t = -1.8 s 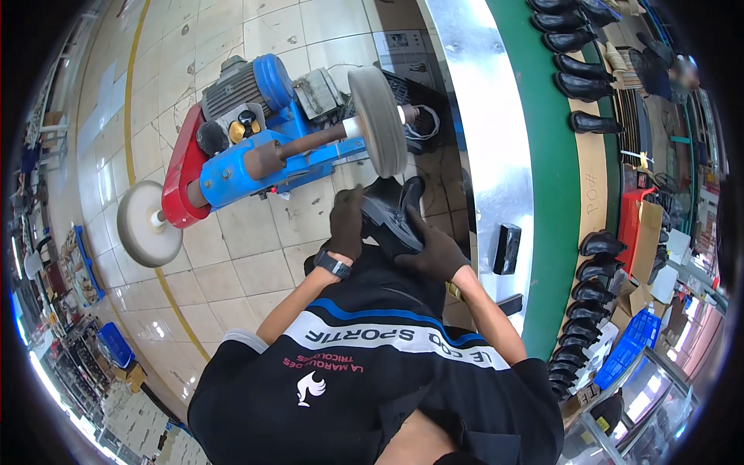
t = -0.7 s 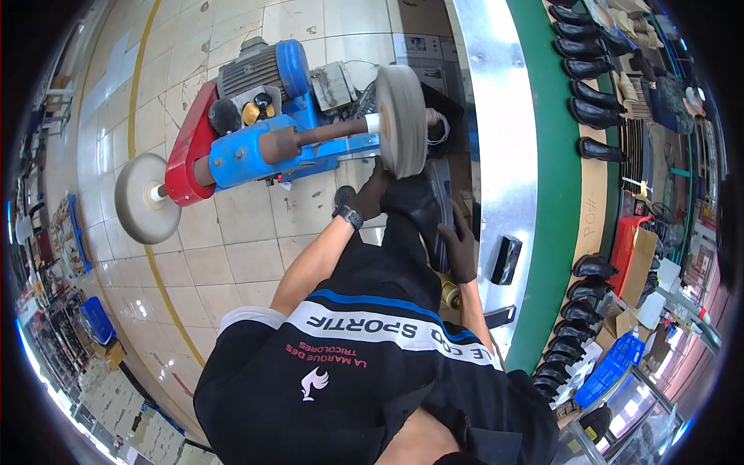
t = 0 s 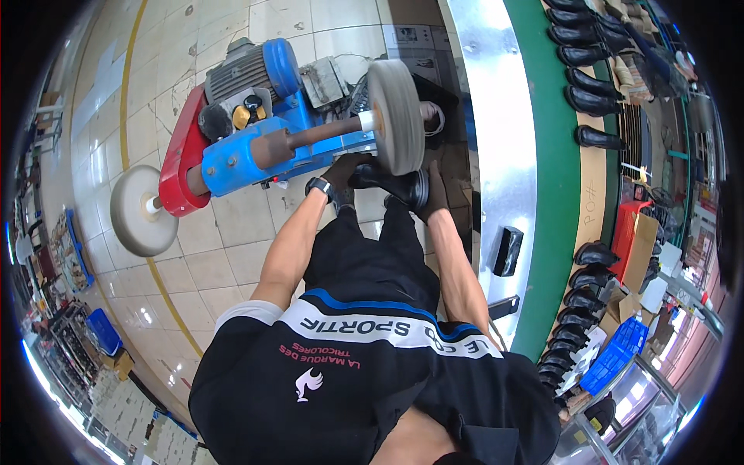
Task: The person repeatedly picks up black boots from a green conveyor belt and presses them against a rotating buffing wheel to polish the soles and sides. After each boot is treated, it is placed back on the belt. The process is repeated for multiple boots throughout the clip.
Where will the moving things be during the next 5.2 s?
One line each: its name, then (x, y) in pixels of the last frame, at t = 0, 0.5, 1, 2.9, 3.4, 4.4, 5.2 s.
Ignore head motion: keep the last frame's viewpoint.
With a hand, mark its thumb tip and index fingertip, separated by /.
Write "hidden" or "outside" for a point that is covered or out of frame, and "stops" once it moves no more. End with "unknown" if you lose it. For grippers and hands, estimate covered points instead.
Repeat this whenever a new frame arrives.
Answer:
black ankle boot: (393, 184) (359, 182) (516, 224) (599, 244) stops
black ankle boot: (599, 138) (599, 138) (599, 138) (504, 222) (446, 225) (395, 236) (358, 242)
black polishing wax block: (508, 251) (508, 251) (508, 251) (508, 251) (508, 251) (493, 232) (401, 186)
left hand: (363, 173)/(376, 162) (336, 183)/(331, 173) (440, 168)/(458, 185) (497, 170)/(496, 173) (370, 162)/(416, 164) (376, 180)/(390, 183) (324, 190)/(344, 184)
right hand: (428, 160)/(400, 161) (393, 150)/(386, 156) (537, 240)/(536, 230) (564, 230)/(569, 192) (456, 271)/(453, 255) (482, 243)/(505, 237) (391, 204)/(413, 173)

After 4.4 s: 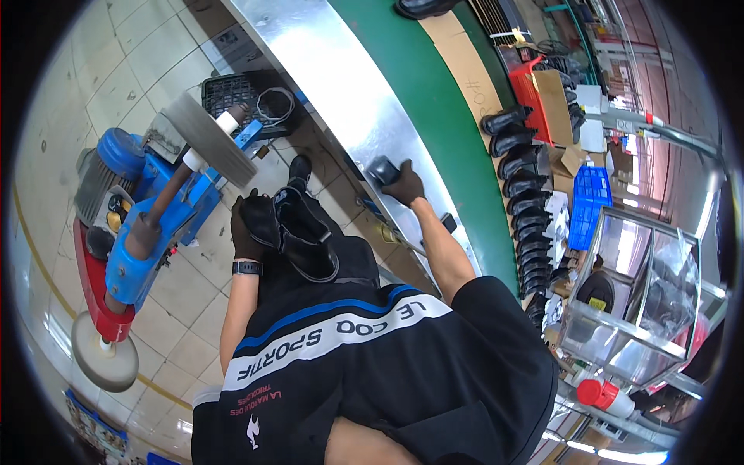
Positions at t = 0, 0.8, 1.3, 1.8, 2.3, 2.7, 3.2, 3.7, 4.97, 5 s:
black ankle boot: (293, 232) (268, 258) (271, 246) (315, 225) (320, 206) (294, 184) (304, 204) (259, 212) (275, 200) (274, 201)
black polishing wax block: (385, 172) (261, 190) (261, 187) (379, 141) (375, 149) stops
left hand: (240, 198)/(256, 192) (207, 236)/(219, 219) (220, 224)/(226, 209) (249, 190)/(271, 186) (229, 172)/(257, 153) (222, 151)/(243, 139) (227, 179)/(255, 164) (232, 175)/(259, 162) (215, 175)/(216, 177) (220, 171)/(220, 172)
right hand: (380, 188)/(400, 169) (264, 211)/(269, 170) (267, 207)/(272, 167) (371, 151)/(387, 131) (319, 219)/(310, 213) (278, 185)/(271, 188) (301, 245)/(294, 207) (273, 216)/(243, 198) (286, 182)/(279, 197) (285, 185)/(277, 199)

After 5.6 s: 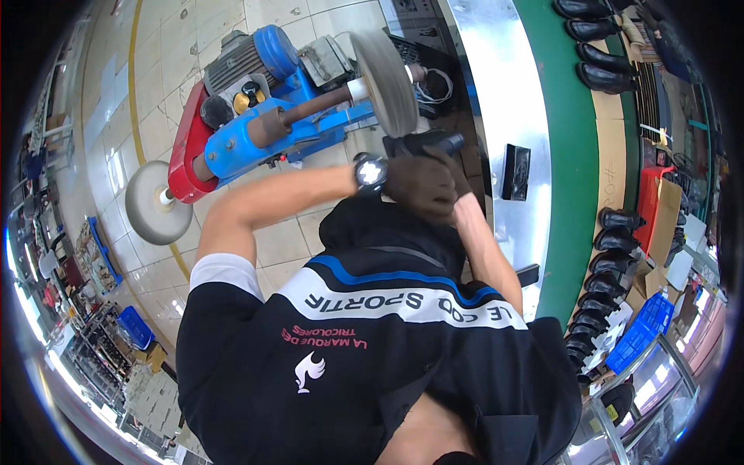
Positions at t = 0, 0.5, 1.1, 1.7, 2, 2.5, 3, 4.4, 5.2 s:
black ankle boot: (421, 146) (409, 156) (403, 176) (419, 183) (430, 179) (433, 173) (423, 164) (374, 159) (636, 212)
left hand: (443, 212)/(449, 201) (380, 109)/(397, 113) (361, 138)/(365, 137) (387, 129)/(408, 127) (382, 121)/(408, 127) (406, 148)/(415, 125) (390, 137)/(397, 128) (342, 168)/(342, 160) (529, 167)/(547, 156)
right hand: (438, 149)/(415, 151) (411, 139)/(396, 142) (403, 169)/(401, 163) (428, 208)/(434, 161) (445, 194)/(435, 174) (463, 182)/(445, 173) (444, 152)/(440, 147) (394, 162)/(395, 142) (617, 216)/(625, 217)

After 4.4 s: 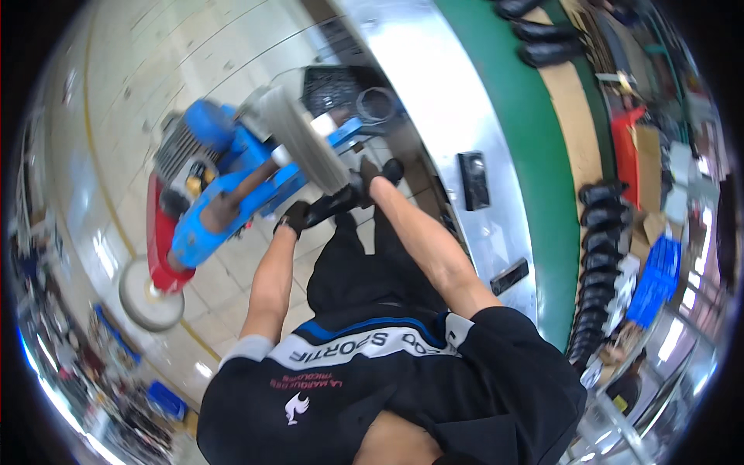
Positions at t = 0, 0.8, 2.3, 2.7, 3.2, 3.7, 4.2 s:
black ankle boot: (335, 202) (614, 169) (604, 174) stops
black ankle boot: (550, 52) (550, 52) (567, 111) (488, 199) (405, 232) (377, 201) (385, 236)
left hand: (309, 219)/(307, 210) (484, 170)/(501, 151) (500, 147)/(491, 116) (402, 166)/(420, 175) (327, 190)/(367, 190) (310, 159)/(342, 147) (316, 183)/(357, 178)
right hand: (353, 201)/(349, 180) (597, 179)/(606, 176) (526, 132)/(545, 118) (556, 226)/(543, 143) (448, 252)/(438, 229) (384, 205)/(379, 206) (411, 271)/(416, 250)

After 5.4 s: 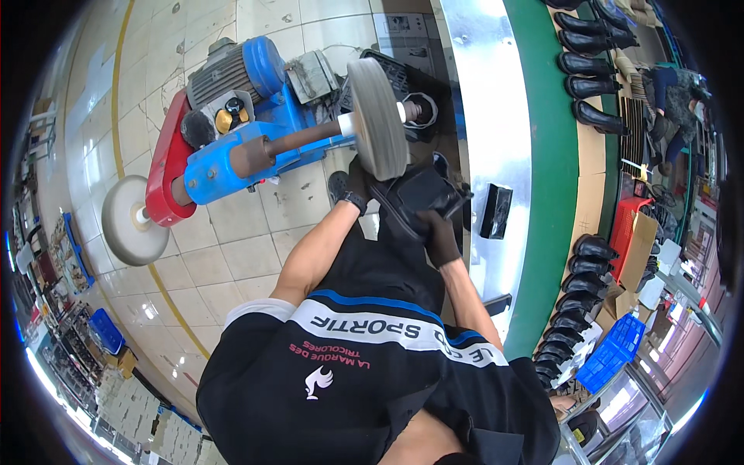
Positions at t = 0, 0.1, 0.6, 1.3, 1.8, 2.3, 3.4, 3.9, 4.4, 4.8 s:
black ankle boot: (416, 201) (406, 188) (387, 197) (414, 187) (400, 181) (393, 216) (402, 227) (419, 215) (398, 218) (384, 185)
left hand: (360, 154)/(376, 153) (350, 153)/(363, 152) (364, 147)/(360, 156) (437, 256)/(441, 247) (378, 138)/(390, 137) (350, 169)/(372, 170) (371, 163)/(390, 165) (378, 153)/(403, 158) (344, 165)/(375, 172) (357, 156)/(368, 161)
right hand: (423, 215)/(417, 210) (426, 195)/(413, 195) (407, 192)/(393, 197) (428, 197)/(406, 202) (406, 170)/(389, 167) (403, 202)/(382, 204) (413, 251)/(421, 207) (454, 218)/(439, 208) (429, 226)/(426, 207) (422, 162)/(394, 162)

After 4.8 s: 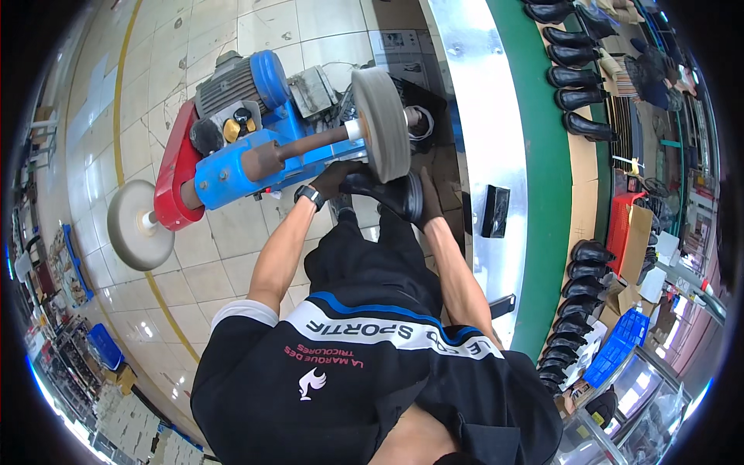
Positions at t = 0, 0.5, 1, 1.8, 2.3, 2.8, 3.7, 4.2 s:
black ankle boot: (387, 191) (355, 192) (426, 204) (600, 207) (595, 230) stops
black polishing wax block: (496, 212) (496, 212) (496, 212) (496, 212) (496, 212) (494, 198) (397, 193) (393, 190)
left hand: (361, 165)/(371, 169) (327, 198)/(331, 187) (379, 213)/(382, 197) (475, 154)/(466, 167) (471, 155)/(457, 165) (459, 187)/(452, 186) (382, 214)/(377, 202) (372, 210)/(375, 200)
right hand: (422, 167)/(396, 169) (390, 152)/(371, 163) (451, 208)/(451, 196) (585, 232)/(583, 223) (559, 216)/(561, 220) (465, 206)/(485, 201) (380, 210)/(404, 181) (377, 208)/(401, 179)

